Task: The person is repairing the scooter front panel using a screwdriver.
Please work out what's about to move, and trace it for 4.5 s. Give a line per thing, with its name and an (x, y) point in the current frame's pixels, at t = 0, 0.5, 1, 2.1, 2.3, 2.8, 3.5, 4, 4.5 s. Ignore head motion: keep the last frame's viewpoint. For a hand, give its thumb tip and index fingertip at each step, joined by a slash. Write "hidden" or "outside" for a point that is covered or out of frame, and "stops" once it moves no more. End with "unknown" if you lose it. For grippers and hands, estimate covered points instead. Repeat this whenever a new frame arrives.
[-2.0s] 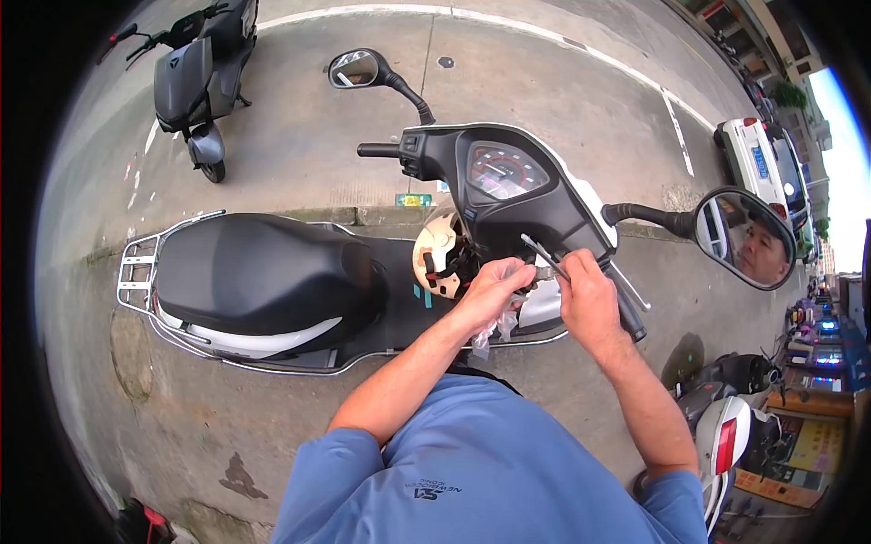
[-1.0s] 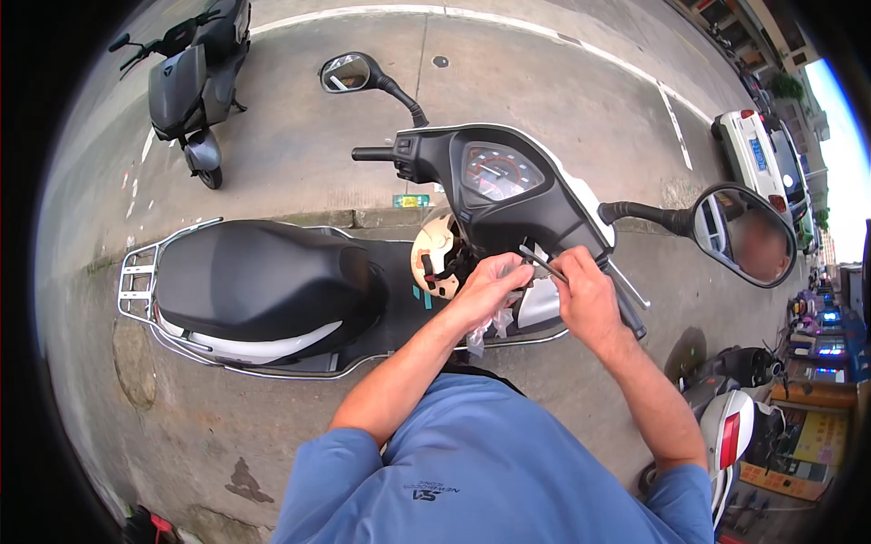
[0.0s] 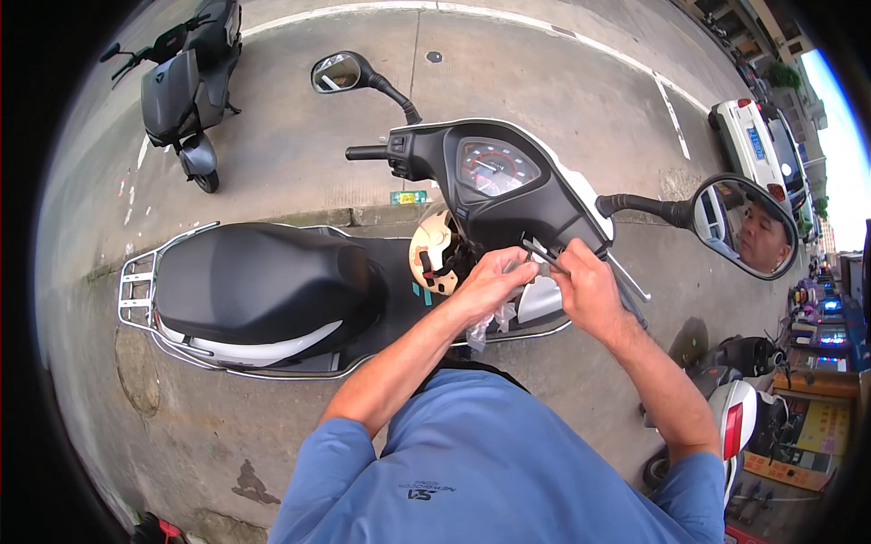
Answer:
thin metal screwdriver: (548, 257) (554, 249) (548, 248) (543, 255) (541, 257) (531, 258) (492, 244) (496, 247) (505, 252)
small clear plastic bag: (489, 324) (480, 326) (498, 314) (493, 326) (493, 326) (495, 331) (482, 307) (479, 316) (481, 316)
small grey switch with wired connector: (543, 268) (538, 266) (534, 263) (530, 264) (529, 264) (527, 270) (499, 259) (502, 267) (505, 267)
left hand: (538, 267)/(537, 271) (530, 279)/(525, 273) (531, 275)/(529, 250) (510, 258)/(524, 253) (515, 257)/(526, 260) (514, 269)/(524, 265) (485, 242)/(493, 241) (488, 255)/(489, 240) (496, 275)/(489, 255)
right hand: (560, 276)/(562, 270) (560, 273)/(559, 262) (553, 275)/(558, 260) (551, 274)/(556, 261) (550, 275)/(555, 262) (546, 278)/(552, 266) (525, 277)/(534, 258) (528, 275)/(537, 260) (529, 275)/(541, 263)

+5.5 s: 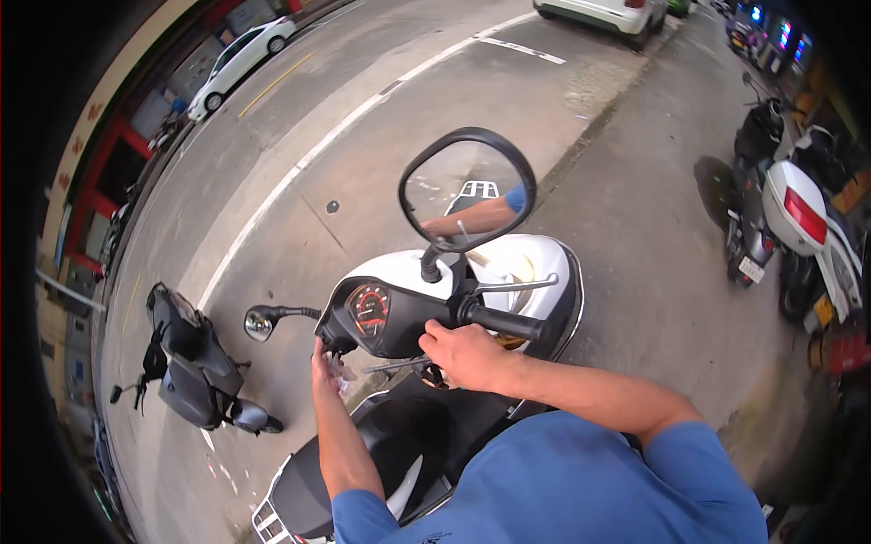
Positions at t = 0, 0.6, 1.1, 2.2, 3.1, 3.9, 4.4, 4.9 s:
thin metal screwdriver: (399, 364) (404, 362) (418, 358) (478, 326) (471, 337) hidden hidden hidden
small clear plastic bag: (342, 375) (348, 376) (388, 393) (462, 412) (458, 413) (456, 412) (463, 410) (462, 372)
small grey switch with wired connector: (430, 371) (435, 369) (440, 362) (455, 353) (457, 350) (457, 348) (457, 345) (464, 350)
left hand: (317, 336)/(334, 345) (323, 335)/(338, 344) (358, 360)/(361, 359) (453, 363)/(452, 343) (445, 359)/(455, 350) (443, 356)/(456, 352) (451, 354)/(458, 349) (472, 361)/(451, 353)
right hand: (448, 361)/(438, 345) (448, 363)/(439, 344) (458, 355)/(450, 343) (474, 344)/(471, 344) (474, 346)/(473, 352) (473, 348)/(471, 351) (473, 347)/(472, 351) (476, 350)/(482, 350)

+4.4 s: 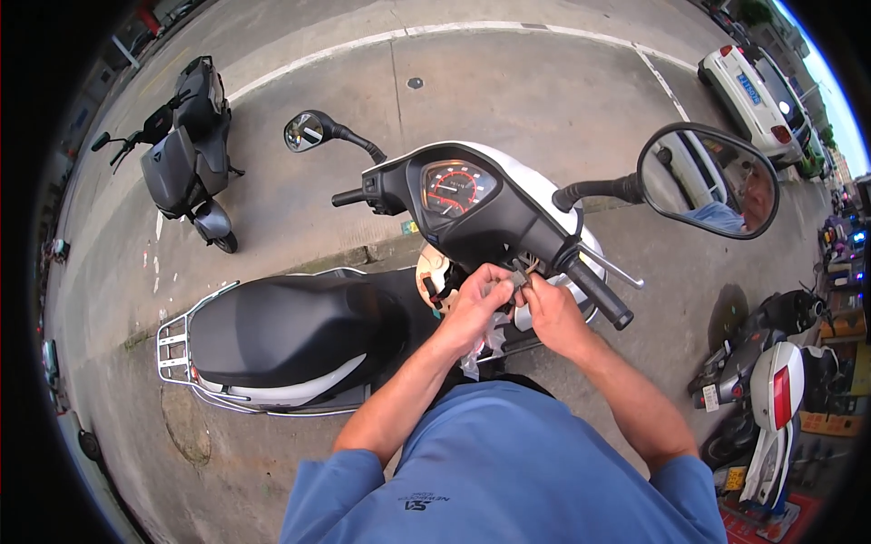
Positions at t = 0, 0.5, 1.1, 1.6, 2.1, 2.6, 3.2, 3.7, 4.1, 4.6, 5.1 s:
thin metal screwdriver: hidden hidden hidden (540, 285) (548, 288) (551, 297) stops
small clear plastic bag: (483, 344) (505, 307) (510, 307) (478, 341) (487, 343) (487, 343) (485, 352) (485, 347) (487, 347) (487, 346) (493, 336)
left hand: (512, 283)/(515, 283) (522, 303)/(506, 282) (521, 299)/(509, 280) (510, 290)/(509, 279) (518, 290)/(523, 269) (499, 285)/(507, 280) (498, 287)/(510, 281) (502, 283)/(513, 275) (509, 285)/(521, 274) (509, 290)/(513, 265) (502, 279)/(511, 268)
right hand: (529, 290)/(524, 293) (529, 295)/(531, 298) (527, 293)/(529, 299) (535, 293)/(532, 299) (541, 296)/(533, 287) (521, 287)/(517, 291) (522, 287)/(518, 292) (528, 289)/(525, 285) (530, 290)/(532, 289) (534, 291)/(531, 283) (523, 297)/(521, 269)

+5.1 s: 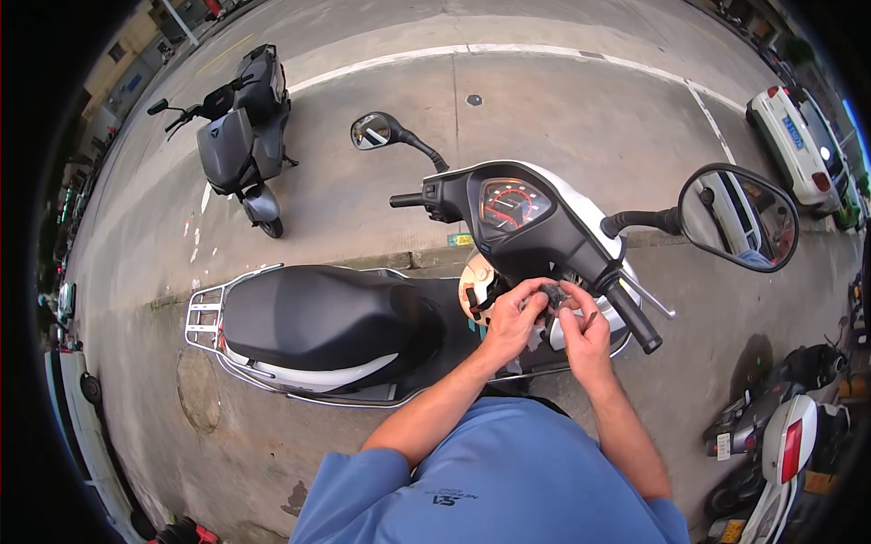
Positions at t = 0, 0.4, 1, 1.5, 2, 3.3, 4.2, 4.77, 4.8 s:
thin metal screwdriver: (588, 322) (587, 316) (581, 317) (578, 318) (581, 314) (554, 305) (556, 309) (549, 309) (548, 309)
small clear plastic bag: (529, 347) (528, 352) (532, 351) (534, 349) (534, 349) (525, 350) (411, 249) (402, 237) (401, 238)
left hand: (545, 294)/(554, 285) (546, 301)/(562, 294) (552, 301)/(563, 295) (553, 295)/(557, 297) (555, 295)/(558, 300) (536, 296)/(541, 300) (419, 185)/(420, 208) (422, 185)/(416, 214) (421, 185)/(416, 214)
right hand: (562, 314)/(563, 287) (556, 310)/(568, 290) (560, 309)/(571, 293) (558, 312)/(560, 288) (556, 304)/(562, 288) (542, 308)/(551, 295) (539, 313)/(552, 301) stops

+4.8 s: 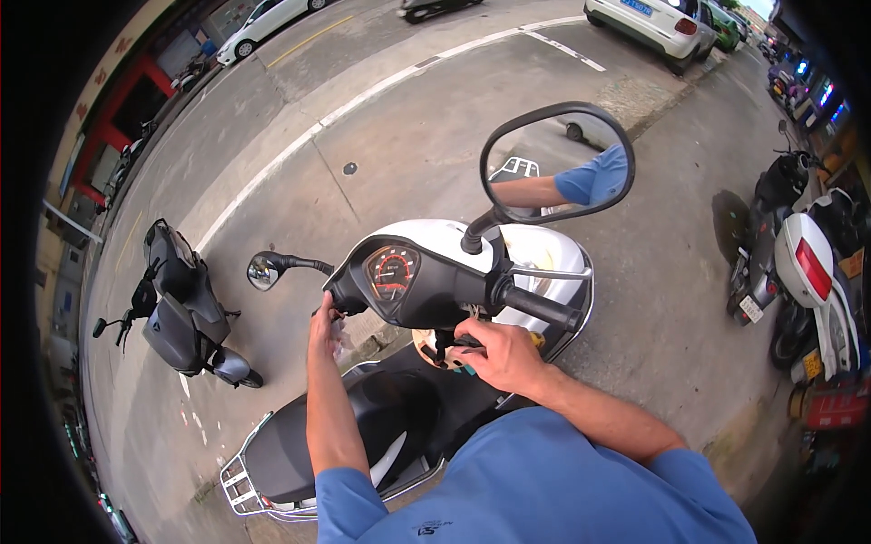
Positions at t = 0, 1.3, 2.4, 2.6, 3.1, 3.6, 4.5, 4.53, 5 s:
thin metal screwdriver: (467, 344) (467, 342) (506, 336) (507, 335) (509, 344) (501, 341) (504, 346) (504, 347) (511, 347)
small clear plastic bag: (339, 344) (380, 369) (462, 387) (463, 381) (470, 386) (474, 384) (478, 371) (479, 372) (486, 379)
small grey switch with wired connector: (463, 340) (464, 340) (473, 326) (473, 321) (477, 319) (477, 317) (477, 317) (477, 318) (481, 311)
left hand: (326, 291)/(338, 316) (351, 332)/(360, 335) (475, 333)/(480, 322) (473, 329)/(479, 314) (475, 326)/(476, 309) (465, 320)/(471, 307) (470, 323)/(473, 306) stops
right hand: (458, 353)/(464, 336) (468, 351)/(462, 332) (497, 334)/(478, 304) (493, 334)/(478, 302) (497, 345)/(486, 305) (491, 344)/(483, 303) (491, 352)/(490, 301) stops

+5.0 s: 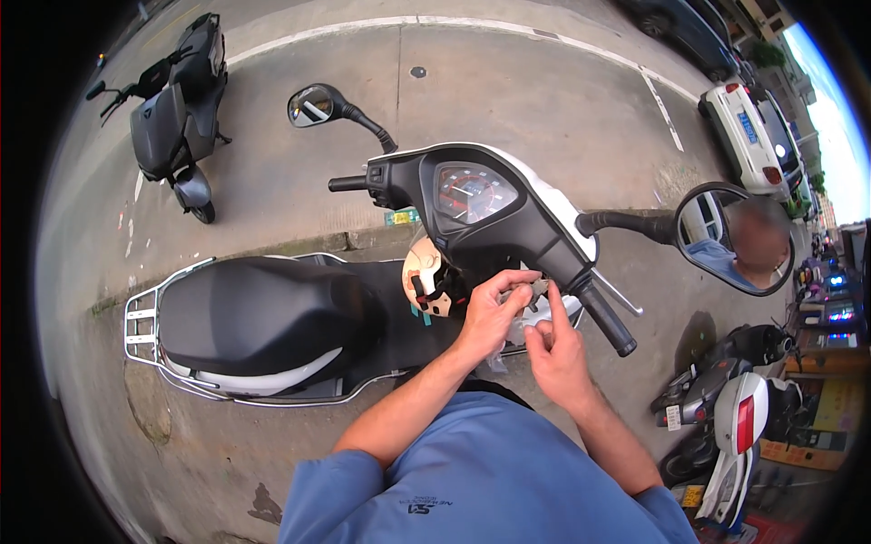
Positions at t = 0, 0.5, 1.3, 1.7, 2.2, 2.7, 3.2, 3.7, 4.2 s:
thin metal screwdriver: (548, 336) (554, 344) (564, 341) (571, 339) (562, 336) (553, 335) (547, 342) (539, 344) (559, 347)
small clear plastic bag: (502, 352) (511, 357) (523, 354) (499, 357) (505, 356) (506, 353) stops
small grey switch with wired connector: (539, 287) (546, 287) (549, 293) (541, 297) (534, 292) (529, 291) stops
left hand: (529, 289)/(536, 278) (537, 286)/(539, 284) (548, 274)/(539, 277) (543, 272)/(536, 298) (536, 266)/(537, 293) (526, 264)/(534, 295) (523, 265)/(531, 293) (524, 265)/(530, 289) (531, 266)/(534, 286)
right hand: (528, 335)/(554, 286) (537, 337)/(561, 289) (545, 334)/(560, 292) (547, 326)/(551, 301) (538, 322)/(540, 298) (540, 322)/(541, 300) (537, 334)/(536, 331) (532, 335)/(529, 333) (544, 339)/(537, 337)

